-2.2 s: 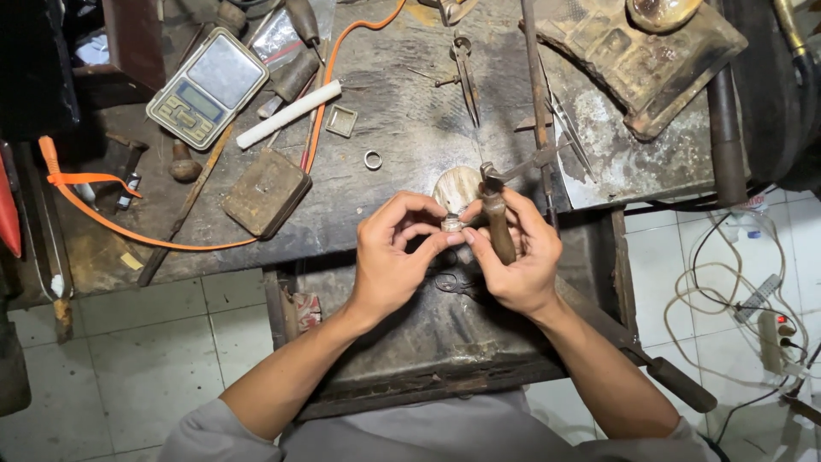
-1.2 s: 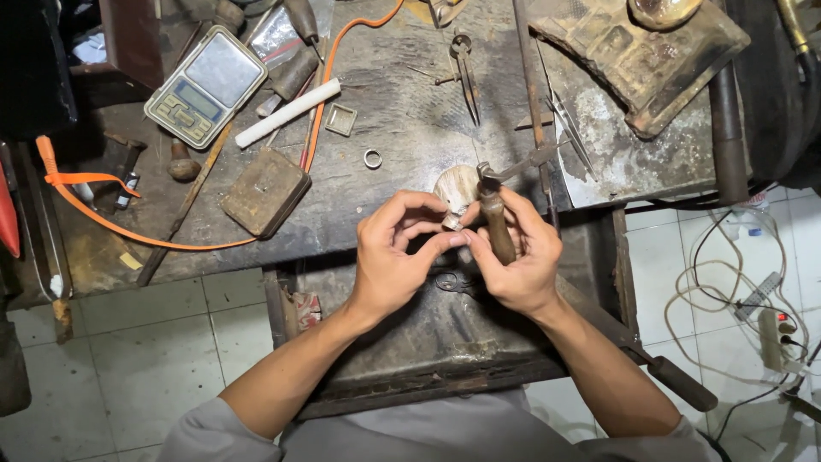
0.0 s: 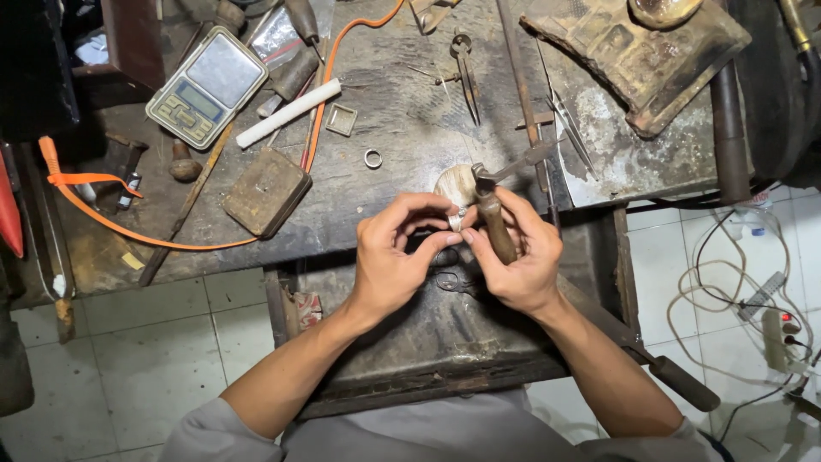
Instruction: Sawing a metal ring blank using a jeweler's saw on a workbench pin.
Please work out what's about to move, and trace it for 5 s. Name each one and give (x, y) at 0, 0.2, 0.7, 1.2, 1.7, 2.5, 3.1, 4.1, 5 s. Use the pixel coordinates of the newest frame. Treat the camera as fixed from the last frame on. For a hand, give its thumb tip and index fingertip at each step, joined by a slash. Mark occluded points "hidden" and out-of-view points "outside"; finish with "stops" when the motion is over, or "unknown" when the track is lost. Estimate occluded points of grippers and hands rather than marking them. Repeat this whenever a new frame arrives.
silver ring blank: (455, 222) (441, 214) (409, 197) (409, 197) (409, 197) (409, 197) (438, 192) (468, 193) (468, 195)
jeweler's saw with wooden handle: (531, 131) (546, 126) (543, 125) (512, 129) (451, 178) (514, 155) (566, 132) (509, 208) (506, 205)
white wax candle: (289, 113) (289, 113) (289, 113) (302, 93) (397, 228) (301, 112) (289, 113) stops
left hand: (459, 229)/(449, 203) (420, 204)/(422, 200) (350, 133)/(350, 101) (301, 98)/(306, 86) (407, 215)/(410, 194) (353, 141)/(349, 118) (443, 194)/(434, 184) (476, 201)/(465, 196) (473, 198)/(459, 204)
right hand: (467, 230)/(485, 189) (474, 224)/(494, 182) (477, 224)/(495, 191) (478, 231)/(485, 204) (456, 245)/(456, 229) (482, 228)/(502, 208) (512, 214)/(552, 179) (489, 293)/(512, 260) (490, 281)/(499, 258)

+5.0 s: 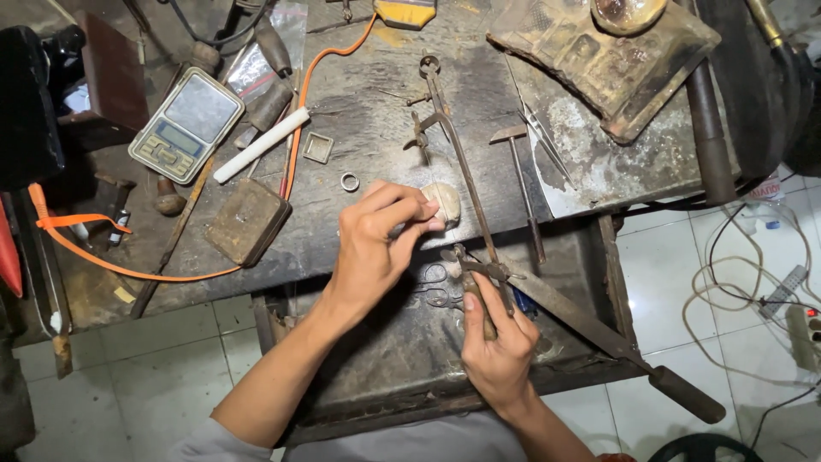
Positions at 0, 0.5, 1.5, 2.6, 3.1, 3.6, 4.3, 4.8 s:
jeweler's saw with wooden handle: (482, 221) (482, 222) (479, 214) (479, 210) (487, 223) (491, 233) (495, 237) (480, 205)
right hand: (470, 298)/(478, 275) (473, 299)/(479, 275) (482, 297)/(483, 270) (487, 297)/(488, 262) (495, 308)/(494, 274) (493, 312)/(492, 280) (504, 327)/(505, 293) (482, 292)/(485, 259)

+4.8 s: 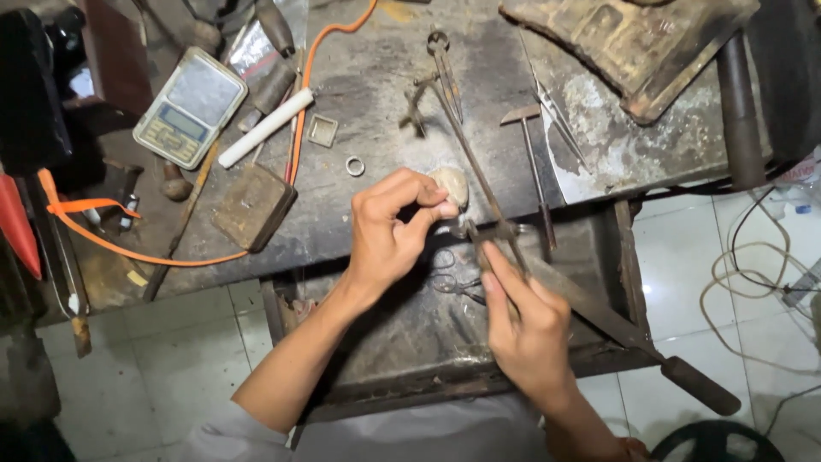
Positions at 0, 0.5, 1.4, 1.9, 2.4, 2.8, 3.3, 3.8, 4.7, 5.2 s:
jeweler's saw with wooden handle: (488, 190) (496, 208) (503, 223) (487, 185) (502, 218) (487, 188) (503, 224) (487, 192) (492, 205) (502, 229)
right hand: (488, 279)/(492, 246) (504, 301)/(505, 265) (507, 312)/(509, 281) (490, 276)/(491, 244) (505, 305)/(508, 273) (488, 273)/(482, 247) (506, 309)/(508, 280) (490, 278)/(494, 250) (494, 283)/(498, 255) (508, 305)/(508, 281)

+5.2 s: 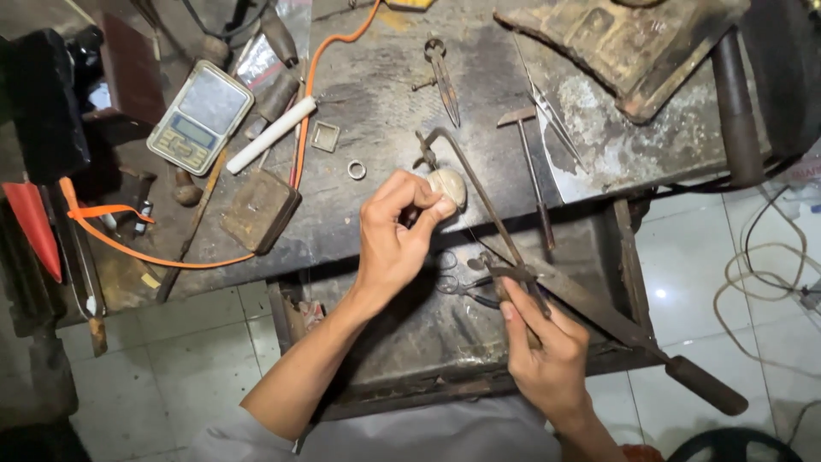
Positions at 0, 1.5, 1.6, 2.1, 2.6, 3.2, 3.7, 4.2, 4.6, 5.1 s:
silver ring blank: (445, 198) (444, 201) (444, 198) (442, 196) (442, 196) (441, 194) (441, 194) (442, 198) (448, 228) (456, 227)
jeweler's saw with wooden handle: (502, 230) (489, 213) (492, 212) (490, 203) (494, 213) (499, 227) (485, 189) (587, 209) (537, 113) (522, 117)
left hand: (449, 199)/(422, 218) (446, 206)/(430, 214) (448, 203)/(426, 215) (448, 200)/(421, 216) (447, 200)/(418, 218) (447, 198)/(422, 216) (448, 197)/(423, 215) (447, 202)/(432, 210) (442, 232)/(437, 213) (449, 234)/(445, 217)
right hand: (509, 305)/(508, 281) (492, 292)/(495, 267) (495, 293)/(497, 266) (492, 292)/(493, 262) (495, 290)/(496, 265) (504, 308)/(504, 282) (487, 274)/(488, 246) (529, 295)/(543, 248) (455, 242)/(483, 175) (471, 235)/(487, 188)

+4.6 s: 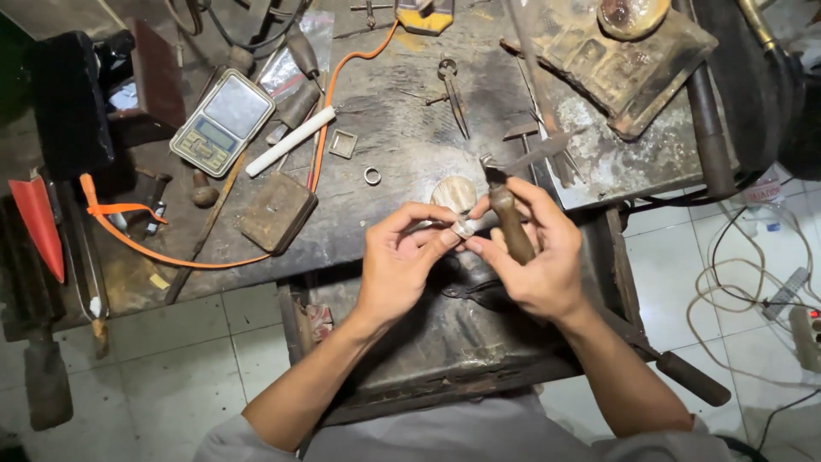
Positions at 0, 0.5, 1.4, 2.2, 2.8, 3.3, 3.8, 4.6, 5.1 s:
silver ring blank: (464, 228) (470, 229) (467, 230) (464, 230) (465, 232) (466, 228) (466, 227) (407, 205) (407, 205)
jeweler's saw with wooden handle: (549, 124) (532, 129) (521, 134) (539, 134) (550, 134) (542, 133) stops
left hand: (458, 233)/(453, 215) (464, 234)/(459, 220) (472, 237)/(465, 221) (466, 238)/(454, 199) (465, 238)/(450, 195) (469, 240)/(448, 194) (471, 238)/(462, 208) (415, 213)/(431, 195) (472, 253)/(479, 221)
right hand: (471, 241)/(499, 179) (484, 236)/(500, 192) (476, 237)/(491, 194) (482, 238)/(502, 193) (486, 234)/(510, 189) (482, 233)/(504, 190) (480, 231)/(498, 190) (482, 229)/(503, 188) (489, 229)/(514, 186)

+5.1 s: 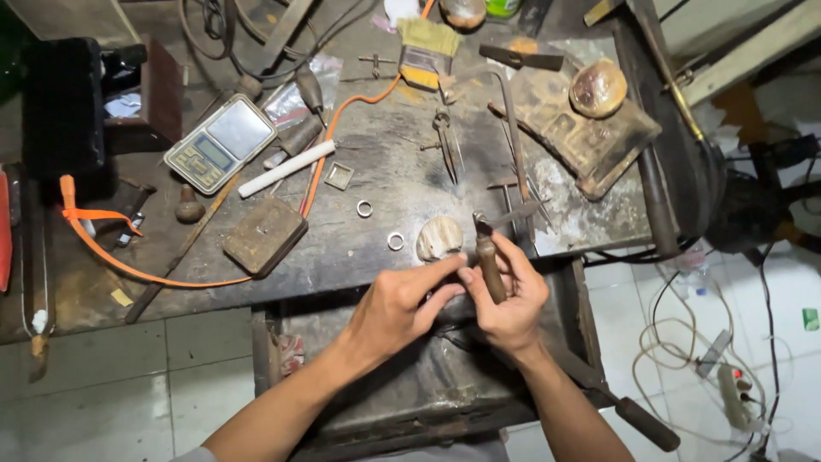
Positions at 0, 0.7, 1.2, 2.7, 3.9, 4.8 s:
jeweler's saw with wooden handle: (523, 185) (559, 180) (563, 183) (563, 185) (465, 211) (470, 209)
white wax candle: (286, 169) (286, 169) (286, 169) (286, 169) (409, 236) (303, 166)
left hand: (458, 289)/(466, 260) (450, 287)/(467, 260) (450, 284)/(470, 270) (341, 206)/(354, 184) (413, 229)/(423, 223) (315, 162)/(309, 153)
right hand: (472, 269)/(496, 232) (495, 259)/(523, 214) (495, 259)/(526, 214) (487, 258)/(518, 215) (448, 278)/(455, 255) (451, 276)/(458, 254)

